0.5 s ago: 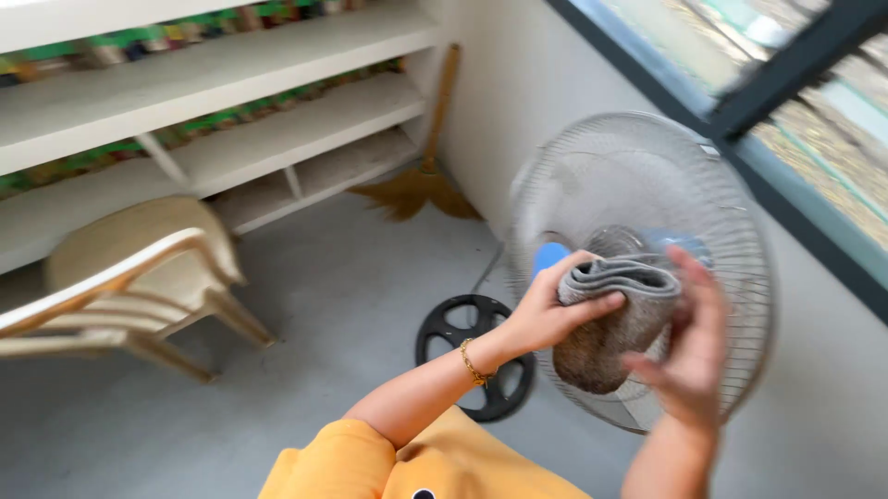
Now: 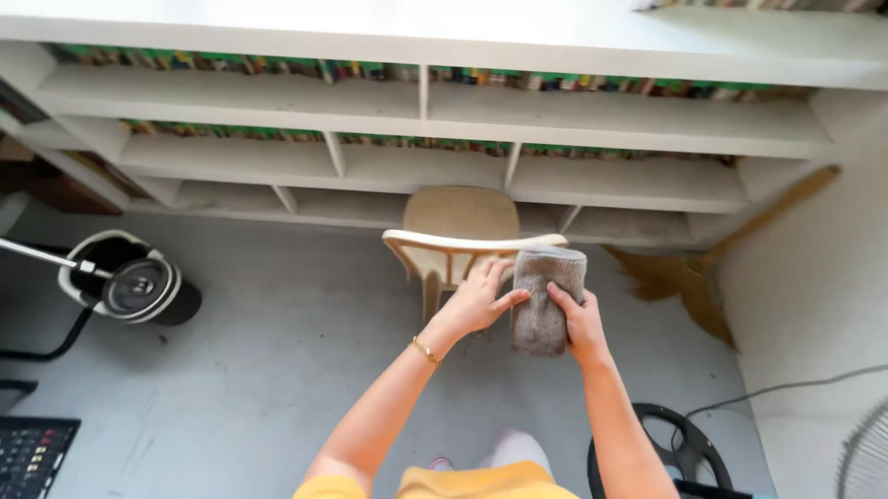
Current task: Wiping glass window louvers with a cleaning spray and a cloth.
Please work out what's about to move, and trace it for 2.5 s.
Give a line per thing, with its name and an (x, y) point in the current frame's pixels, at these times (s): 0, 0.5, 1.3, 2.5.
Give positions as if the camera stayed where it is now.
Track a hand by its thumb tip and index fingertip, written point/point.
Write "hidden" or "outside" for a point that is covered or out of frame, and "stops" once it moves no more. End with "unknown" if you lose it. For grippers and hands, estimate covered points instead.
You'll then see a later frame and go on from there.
folded gray cloth: (545, 301) (489, 266) (139, 186) outside
beige plastic chair: (461, 243) (386, 224) (42, 163) outside
left hand: (526, 290)/(511, 257) (407, 268)/(413, 266) (78, 243)/(87, 238) (39, 4)/outside
right hand: (549, 286)/(546, 282) (483, 263)/(499, 271) (134, 169)/(141, 172) outside

